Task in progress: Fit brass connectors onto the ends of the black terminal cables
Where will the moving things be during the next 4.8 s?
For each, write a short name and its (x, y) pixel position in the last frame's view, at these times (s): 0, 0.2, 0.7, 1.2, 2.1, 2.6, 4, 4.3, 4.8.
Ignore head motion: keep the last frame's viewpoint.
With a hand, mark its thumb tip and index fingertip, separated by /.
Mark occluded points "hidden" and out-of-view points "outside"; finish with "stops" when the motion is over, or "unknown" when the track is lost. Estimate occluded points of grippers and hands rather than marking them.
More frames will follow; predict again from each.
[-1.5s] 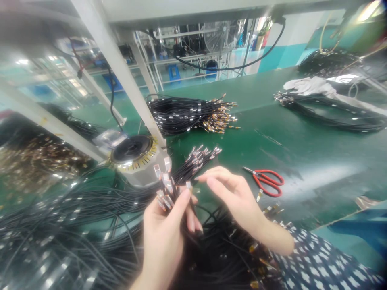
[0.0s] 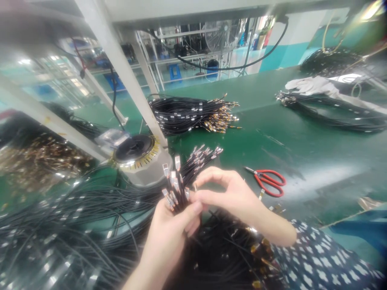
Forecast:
bunch of black cables with silver plugs: (176, 193) (183, 195) (184, 194) (172, 197) (170, 198) (171, 198) (169, 196) (170, 198) (172, 196)
black cable with silver plug: (195, 190) (199, 203) hidden hidden hidden hidden hidden hidden hidden
black cable with silver plug: hidden hidden hidden (200, 190) (191, 190) (191, 190) (191, 189) (192, 191) (194, 189)
left hand: (204, 200)/(197, 203) (210, 213)/(203, 211) (206, 200)/(205, 194) (203, 201)/(198, 197) (199, 197)/(193, 199) (199, 199)/(193, 200) (196, 197)/(193, 199) (199, 199)/(193, 200) (200, 198)/(196, 201)
right hand: (194, 197)/(199, 196) (201, 209)/(203, 206) (198, 188)/(200, 192) (199, 183)/(202, 191) (195, 192)/(208, 190) (195, 191)/(208, 188) (205, 180)/(201, 180) (197, 189)/(200, 198) (196, 188)/(198, 197)

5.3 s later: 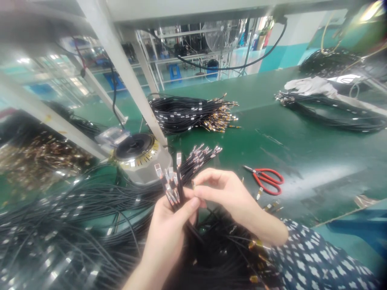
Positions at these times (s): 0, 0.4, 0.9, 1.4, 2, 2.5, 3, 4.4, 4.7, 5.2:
bunch of black cables with silver plugs: (173, 192) (177, 192) (181, 190) (167, 194) (162, 197) (147, 197) (143, 196) (161, 196) (166, 197) (166, 199)
black cable with silver plug: (194, 188) (197, 199) hidden hidden hidden hidden hidden hidden hidden hidden
black cable with silver plug: hidden hidden (190, 168) (193, 178) (193, 184) (167, 184) (165, 184) (174, 189) (177, 190) (178, 185)
left hand: (202, 197)/(199, 200) (203, 201)/(200, 206) (204, 196)/(207, 196) (189, 188)/(192, 194) (189, 192)/(186, 190) (171, 186)/(171, 189) (167, 186)/(169, 189) (190, 191)/(186, 192) (194, 193)/(190, 198) (193, 197)/(184, 184)
right hand: (194, 191)/(197, 191) (195, 196)/(199, 200) (193, 170)/(191, 166) (196, 169)/(197, 171) (181, 207)/(196, 213) (174, 157)/(174, 159) (151, 133)/(154, 138) (205, 183)/(196, 191) (202, 187)/(194, 181) (201, 190)/(208, 196)

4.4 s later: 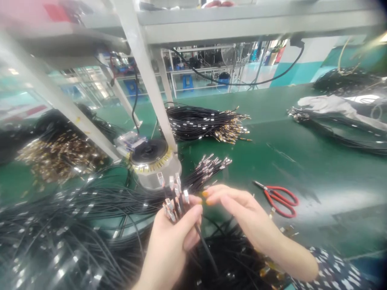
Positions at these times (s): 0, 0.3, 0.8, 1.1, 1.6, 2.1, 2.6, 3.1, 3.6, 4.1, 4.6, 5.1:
bunch of black cables with silver plugs: (175, 205) (179, 206) (179, 209) (180, 209) (181, 210) (179, 209) (182, 207) (179, 208) (180, 206) (183, 208) (187, 208) (181, 211)
black cable with silver plug: (187, 199) (190, 201) (191, 196) (195, 196) (198, 199) (199, 199) (197, 199) (202, 203) (201, 200) (203, 208) (212, 206) (219, 208)
black cable with silver plug: hidden hidden hidden hidden hidden hidden hidden hidden hidden hidden (201, 189) (210, 197)
left hand: (203, 203)/(198, 204) (208, 206)/(202, 210) (207, 210)/(197, 195) (206, 208)/(193, 185) (208, 211)/(195, 186) (206, 205)/(201, 192) (208, 209)/(201, 212) (204, 207)/(202, 216) (206, 206)/(199, 212) (207, 212)/(202, 222) (214, 210)/(212, 216) (207, 207)/(207, 206)
right hand: (219, 197)/(210, 204) (216, 200)/(208, 193) (216, 204)/(222, 211) (207, 203)/(214, 207) (204, 203)/(211, 206) (202, 203)/(210, 206) (203, 202)/(209, 208) (204, 202)/(208, 212) (204, 200)/(206, 206) (201, 211)/(208, 215) (204, 188)/(203, 188) (207, 196)/(208, 202)

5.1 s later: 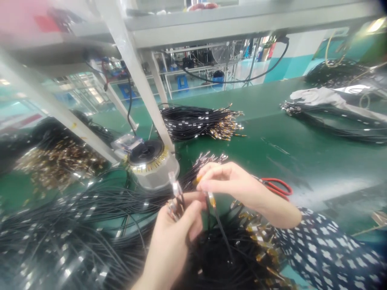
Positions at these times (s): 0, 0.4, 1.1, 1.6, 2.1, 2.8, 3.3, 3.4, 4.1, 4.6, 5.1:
black cable with silver plug: (204, 190) (197, 189) (195, 191) (197, 192) (197, 192) (194, 192) (196, 193) (196, 193) (195, 196) (197, 197) (196, 193)
left hand: (201, 199)/(202, 199) (204, 200)/(200, 197) (203, 202)/(197, 201) (204, 203)/(200, 205) (206, 204)/(201, 203) (203, 202)/(196, 211) (201, 200)/(201, 208) (203, 201)/(200, 206) (203, 203)/(198, 213) (204, 205)/(204, 218) (202, 201)/(203, 211)
right hand: (200, 188)/(202, 195) (213, 175)/(212, 167) (201, 196)/(210, 190) (200, 195)/(212, 191) (200, 194)/(212, 190) (201, 193)/(211, 190) (197, 195)/(214, 189) (198, 194)/(215, 190) (197, 197)/(204, 186) (198, 203)/(200, 187) (197, 180)/(196, 185)

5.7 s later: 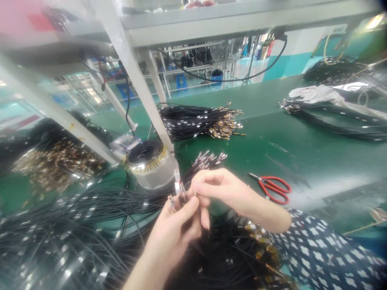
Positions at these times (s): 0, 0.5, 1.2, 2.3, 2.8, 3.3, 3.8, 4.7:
bunch of black cables with silver plugs: (179, 198) (181, 193) (169, 192) (163, 194) (163, 196) (171, 198) (175, 200) (173, 195)
black cable with silver plug: (197, 193) (223, 172) hidden hidden hidden hidden hidden hidden
black cable with silver plug: hidden hidden (188, 181) (178, 183) (179, 184) (192, 187) (197, 188) (196, 187)
left hand: (199, 196)/(204, 207) (195, 192)/(198, 190) (191, 186)/(191, 186) (184, 187)/(183, 191) (185, 189)/(184, 191) (197, 194)/(191, 187) (203, 197)/(196, 190) (195, 188)/(197, 193)
right hand: (193, 187)/(196, 197) (221, 167)/(221, 172) (181, 177)/(181, 180) (166, 141)/(166, 143) (166, 148)/(167, 143) (199, 188)/(205, 190) (200, 193)/(207, 196) (199, 189)/(205, 194)

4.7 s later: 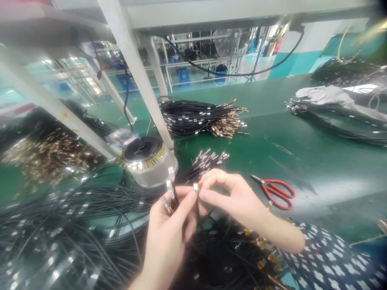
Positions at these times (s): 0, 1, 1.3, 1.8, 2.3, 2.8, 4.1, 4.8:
bunch of black cables with silver plugs: (171, 198) (173, 200) (171, 202) (177, 201) (182, 204) (180, 206) (175, 206) (176, 207)
black cable with silver plug: hidden hidden hidden (182, 177) (190, 179) (201, 182) (199, 192) (200, 193)
left hand: (196, 191)/(198, 196) (201, 200)/(195, 199) (200, 202)/(198, 211) (207, 204)/(202, 211) (207, 202)/(209, 200) (206, 200)/(217, 203) (203, 201)/(201, 192) (202, 201)/(199, 193)
right hand: (200, 193)/(207, 199) (195, 192)/(199, 198) (194, 201)/(197, 201) (200, 190)/(198, 196) (222, 195)/(223, 211) (201, 179)/(202, 184) (201, 197)/(213, 189) (201, 197)/(213, 193)

